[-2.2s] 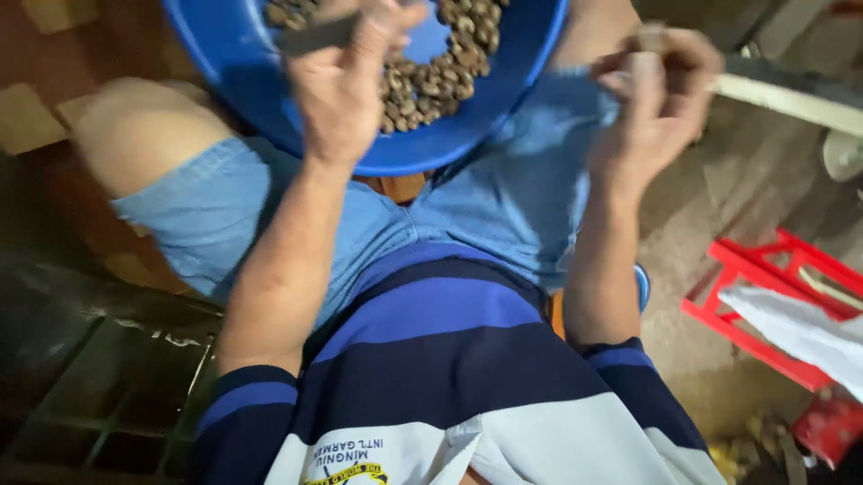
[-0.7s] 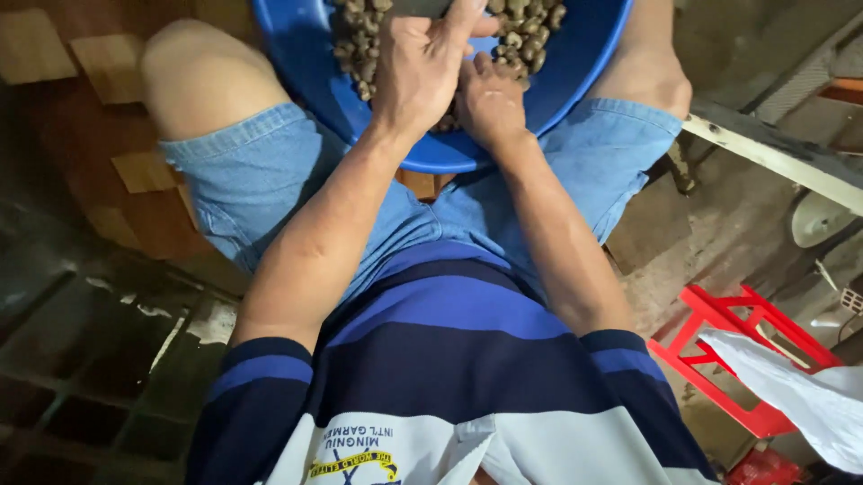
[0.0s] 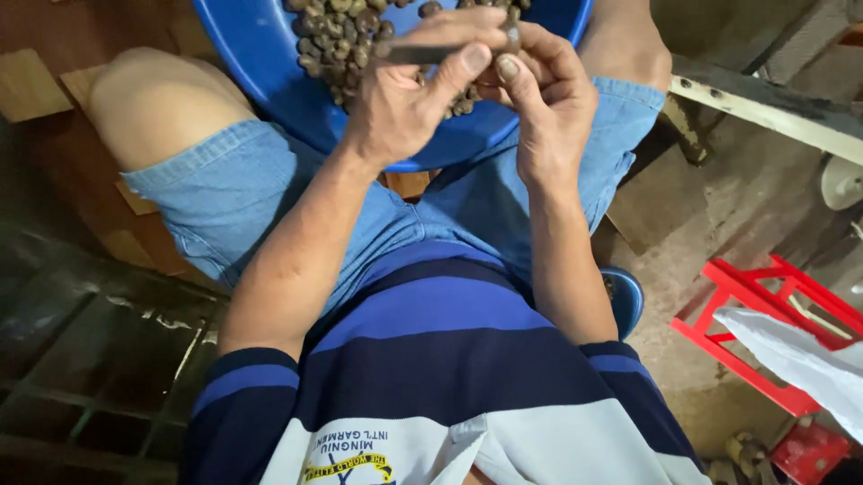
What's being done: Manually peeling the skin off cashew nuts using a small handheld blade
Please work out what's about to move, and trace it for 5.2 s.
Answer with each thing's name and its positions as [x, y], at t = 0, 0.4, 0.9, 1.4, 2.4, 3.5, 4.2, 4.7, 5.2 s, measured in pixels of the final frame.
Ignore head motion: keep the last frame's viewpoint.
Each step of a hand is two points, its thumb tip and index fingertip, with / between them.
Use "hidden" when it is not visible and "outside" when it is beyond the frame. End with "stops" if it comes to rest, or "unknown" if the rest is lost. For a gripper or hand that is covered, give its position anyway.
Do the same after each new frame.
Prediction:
small dark metal blade: [423, 54] [418, 59] [414, 53] [416, 63] [425, 69] [431, 76] [421, 72] stops
brown cashew nut: [511, 38] [503, 39] [505, 44] [510, 49] [522, 65] stops
left hand: [480, 56]/[504, 40] [474, 61]/[498, 32] [468, 50]/[491, 23] [477, 67]/[506, 42] [481, 77]/[507, 51] [485, 85]/[511, 54] [481, 76]/[506, 47] [490, 81]/[513, 58] [486, 79]/[510, 58]
right hand: [505, 65]/[511, 35] [499, 65]/[510, 37] [501, 69]/[511, 44] [515, 68]/[515, 26] [499, 76]/[536, 63] [523, 73]/[525, 59] [506, 84]/[532, 53] [513, 84]/[531, 37] [518, 87]/[526, 39]

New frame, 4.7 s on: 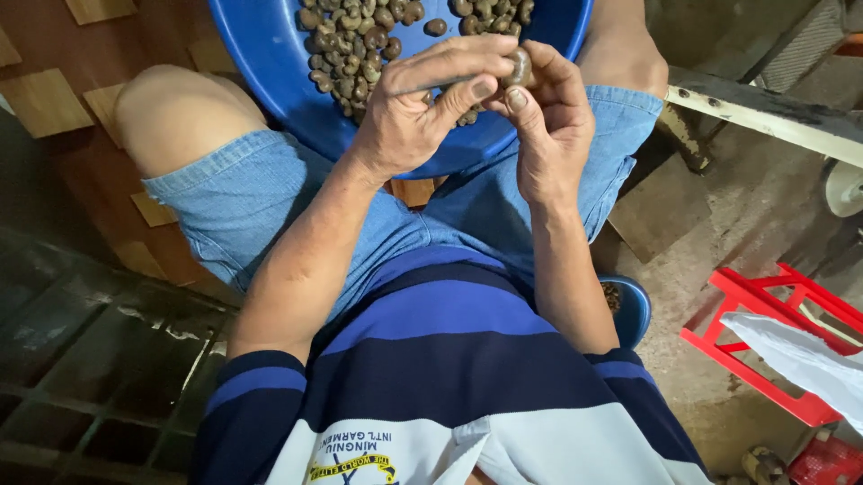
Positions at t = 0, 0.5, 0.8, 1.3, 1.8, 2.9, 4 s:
small dark metal blade: [434, 85] [428, 84] [428, 85] [432, 85] [433, 87] [442, 95] [391, 45]
brown cashew nut: [518, 67] [516, 72] [516, 75] [515, 78] [513, 82] [524, 67] [708, 147]
left hand: [491, 89]/[512, 68] [487, 88]/[509, 68] [491, 93]/[515, 73] [490, 92]/[513, 70] [490, 91]/[511, 69] [498, 105]/[520, 81] [445, 37]/[463, 35]
right hand: [513, 93]/[530, 50] [518, 96]/[525, 51] [505, 100]/[525, 58] [496, 97]/[523, 61] [489, 100]/[519, 68] [541, 74]/[524, 75] [723, 153]/[715, 152]

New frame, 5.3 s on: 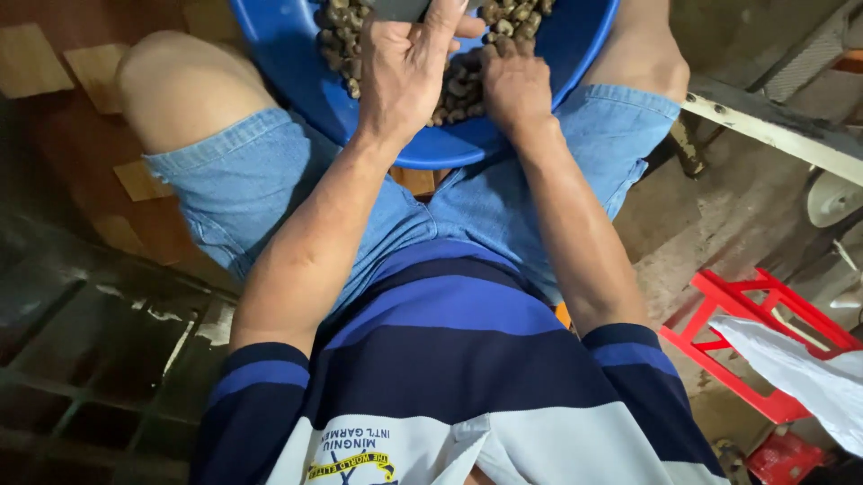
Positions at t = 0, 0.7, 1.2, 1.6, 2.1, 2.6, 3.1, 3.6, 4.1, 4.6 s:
small dark metal blade: [402, 9] [479, 67] [465, 77] [467, 76] [460, 65] [467, 74] [467, 74] [460, 57] stops
left hand: [453, 7]/[480, 10] [528, 76]/[553, 70] [527, 93]/[552, 73] [529, 91]/[555, 62] [520, 67]/[543, 44] [526, 80]/[548, 60] [527, 82]/[547, 62] [519, 59]/[538, 39] [517, 69]/[541, 52] [515, 66]/[538, 50]
right hand: [489, 65]/[487, 57] [541, 90]/[544, 61] [532, 94]/[541, 65] [544, 93]/[543, 49] [551, 91]/[554, 74] [547, 87]/[554, 74] [545, 86]/[554, 75] [549, 87]/[552, 75] [546, 85]/[548, 61] [538, 88]/[544, 75]

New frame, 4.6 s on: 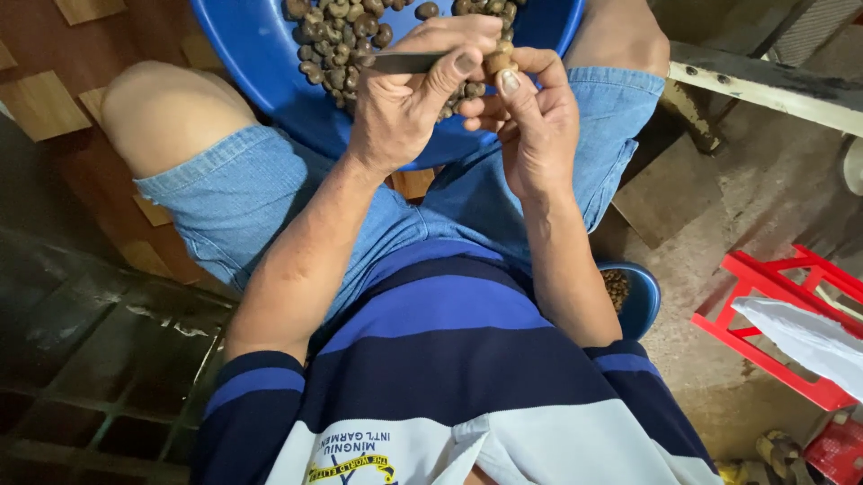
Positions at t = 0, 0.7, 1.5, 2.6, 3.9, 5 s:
light brown cashew nut: [500, 61] [507, 56] [504, 63] [508, 61] [519, 52] [512, 55]
right hand: [504, 79]/[510, 66] [508, 74]/[519, 45] [511, 78]/[517, 65] [501, 79]/[523, 55] [520, 70]/[536, 57] [527, 68]/[534, 60]

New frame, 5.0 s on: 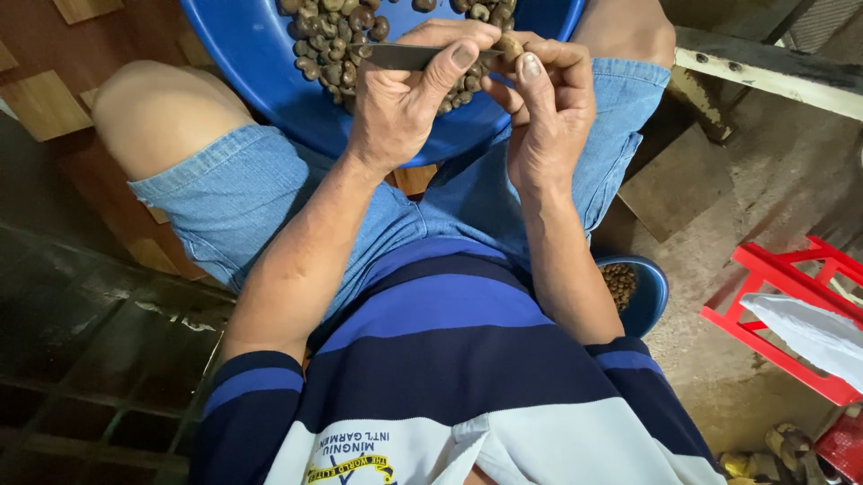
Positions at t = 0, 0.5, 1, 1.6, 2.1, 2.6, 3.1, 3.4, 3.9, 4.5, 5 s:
light brown cashew nut: [508, 48] [501, 47] [505, 47] [500, 46] [495, 49] [494, 49] [490, 52] stops
right hand: [524, 62]/[532, 54] [513, 64]/[519, 46] [516, 66]/[523, 49] [508, 66]/[514, 33] [506, 68]/[509, 37] [504, 66]/[506, 40] [502, 67]/[503, 43] stops

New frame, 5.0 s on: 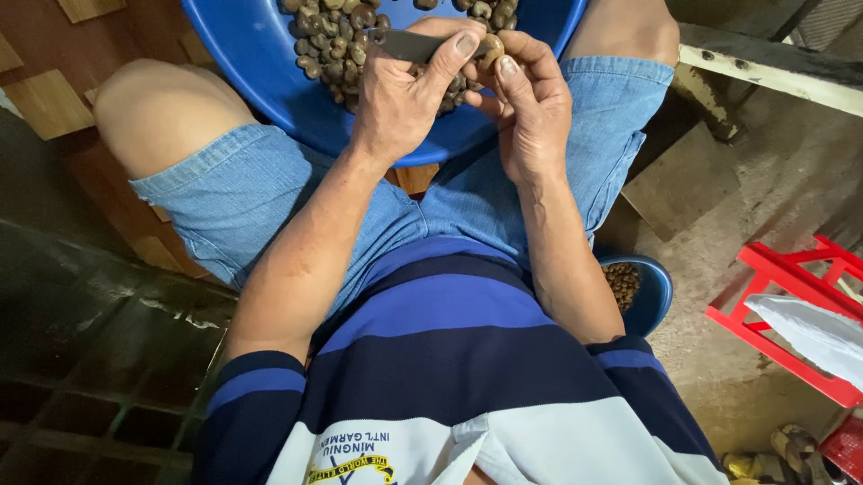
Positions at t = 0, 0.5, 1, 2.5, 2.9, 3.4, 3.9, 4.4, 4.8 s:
small dark metal blade: [414, 47] [419, 47] [423, 50] [431, 57] [427, 54] [431, 54] [406, 37] [380, 14] [367, 13]
light brown cashew nut: [489, 51] [489, 52] [486, 56] [490, 54] [488, 54] [491, 50] [495, 46] [674, 138] [626, 188]
left hand: [469, 42]/[482, 31] [468, 45]/[480, 34] [472, 46]/[485, 41] [476, 54]/[490, 40] [472, 48]/[485, 37] [477, 51]/[489, 35] [450, 29]/[462, 15] [424, 16]/[447, 38] [406, 5]/[422, 4]
right hand: [502, 66]/[501, 41] [502, 64]/[500, 41] [500, 62]/[498, 43] [499, 65]/[500, 41] [496, 66]/[500, 41] [493, 67]/[497, 31] [498, 64]/[505, 35] [673, 141]/[687, 131] [627, 184]/[633, 184]

